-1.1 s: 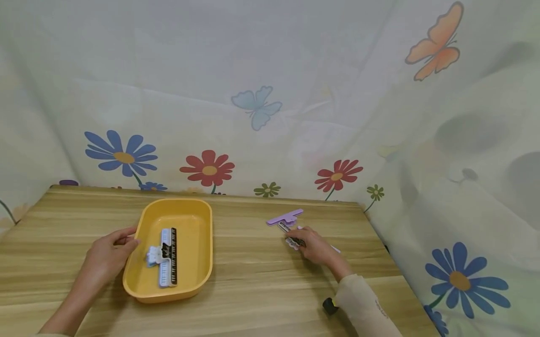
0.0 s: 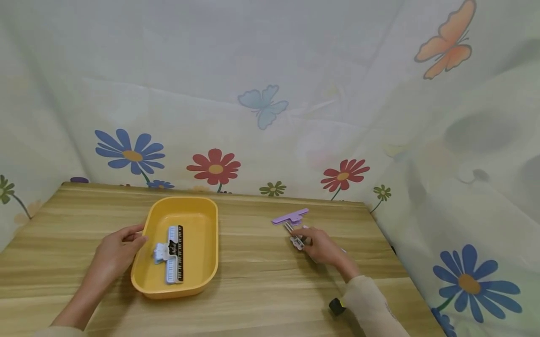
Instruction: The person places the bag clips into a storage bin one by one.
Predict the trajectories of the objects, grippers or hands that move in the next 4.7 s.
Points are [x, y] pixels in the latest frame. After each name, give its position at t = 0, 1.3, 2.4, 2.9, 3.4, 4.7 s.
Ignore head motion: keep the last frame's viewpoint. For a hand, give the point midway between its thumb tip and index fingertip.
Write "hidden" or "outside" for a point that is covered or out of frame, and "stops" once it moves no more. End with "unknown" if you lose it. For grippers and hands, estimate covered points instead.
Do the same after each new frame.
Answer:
black and white piano-pattern bag clip: [295, 237] [307, 231] [312, 206] [312, 207] [302, 205] [252, 204]
right hand: [292, 238] [301, 221] [307, 199] [307, 199] [297, 196] [248, 194]

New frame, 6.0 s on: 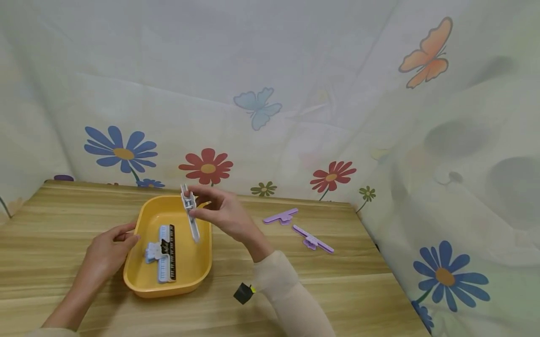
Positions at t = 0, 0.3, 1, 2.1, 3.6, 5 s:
black and white piano-pattern bag clip: [191, 212] [184, 211] [182, 213] [181, 239] [189, 255] [190, 251]
right hand: [187, 201] [180, 201] [179, 203] [175, 227] [172, 237] [180, 187]

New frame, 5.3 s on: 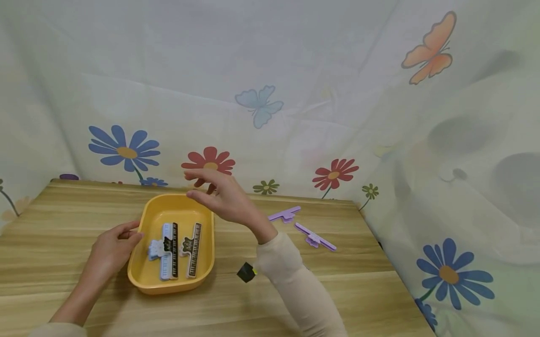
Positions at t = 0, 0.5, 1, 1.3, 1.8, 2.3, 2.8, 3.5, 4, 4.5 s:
right hand: [183, 184] [204, 183] [230, 182] [247, 182] [271, 184] [292, 188] [313, 192] [329, 197] [327, 198] [324, 202]

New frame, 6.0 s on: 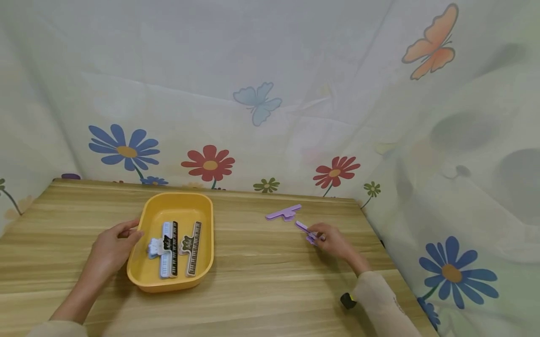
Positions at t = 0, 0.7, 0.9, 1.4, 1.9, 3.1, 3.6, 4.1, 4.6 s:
purple bag clip: [313, 236] [313, 236] [313, 236] [313, 236] [314, 236] [322, 231] [328, 217] [341, 197] [341, 194]
right hand: [305, 234] [306, 234] [307, 235] [306, 235] [306, 235] [314, 222] [322, 207] [335, 186] [335, 183]

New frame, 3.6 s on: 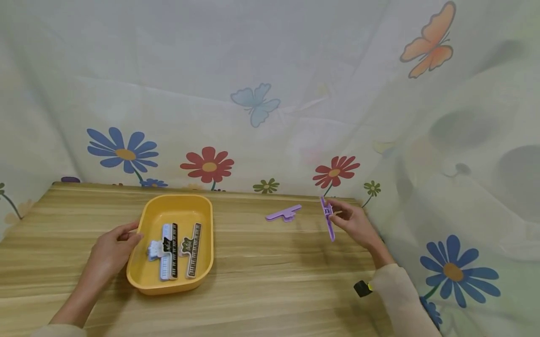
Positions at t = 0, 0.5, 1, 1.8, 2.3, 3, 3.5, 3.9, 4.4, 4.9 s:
purple bag clip: [327, 217] [340, 197] [340, 194] [325, 192] [310, 192] [284, 193] [265, 193] [252, 193] [233, 194] [211, 199]
right hand: [322, 207] [334, 186] [335, 183] [322, 182] [307, 181] [280, 180] [261, 180] [249, 181] [231, 182] [209, 186]

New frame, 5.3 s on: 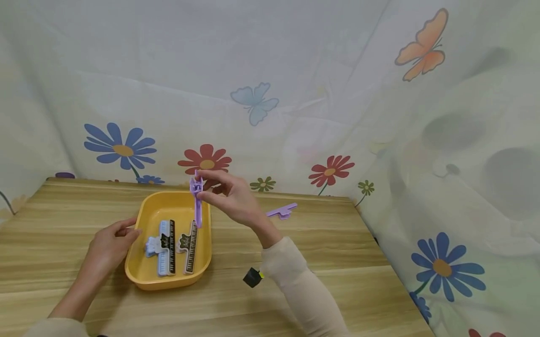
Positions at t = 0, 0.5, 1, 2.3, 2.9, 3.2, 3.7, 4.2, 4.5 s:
purple bag clip: [197, 198] [187, 199] [187, 199] [189, 207] [192, 225] [194, 232] [195, 238] [196, 241] [195, 243]
right hand: [196, 185] [186, 186] [186, 185] [186, 192] [189, 209] [190, 216] [191, 224] [191, 227] [192, 229]

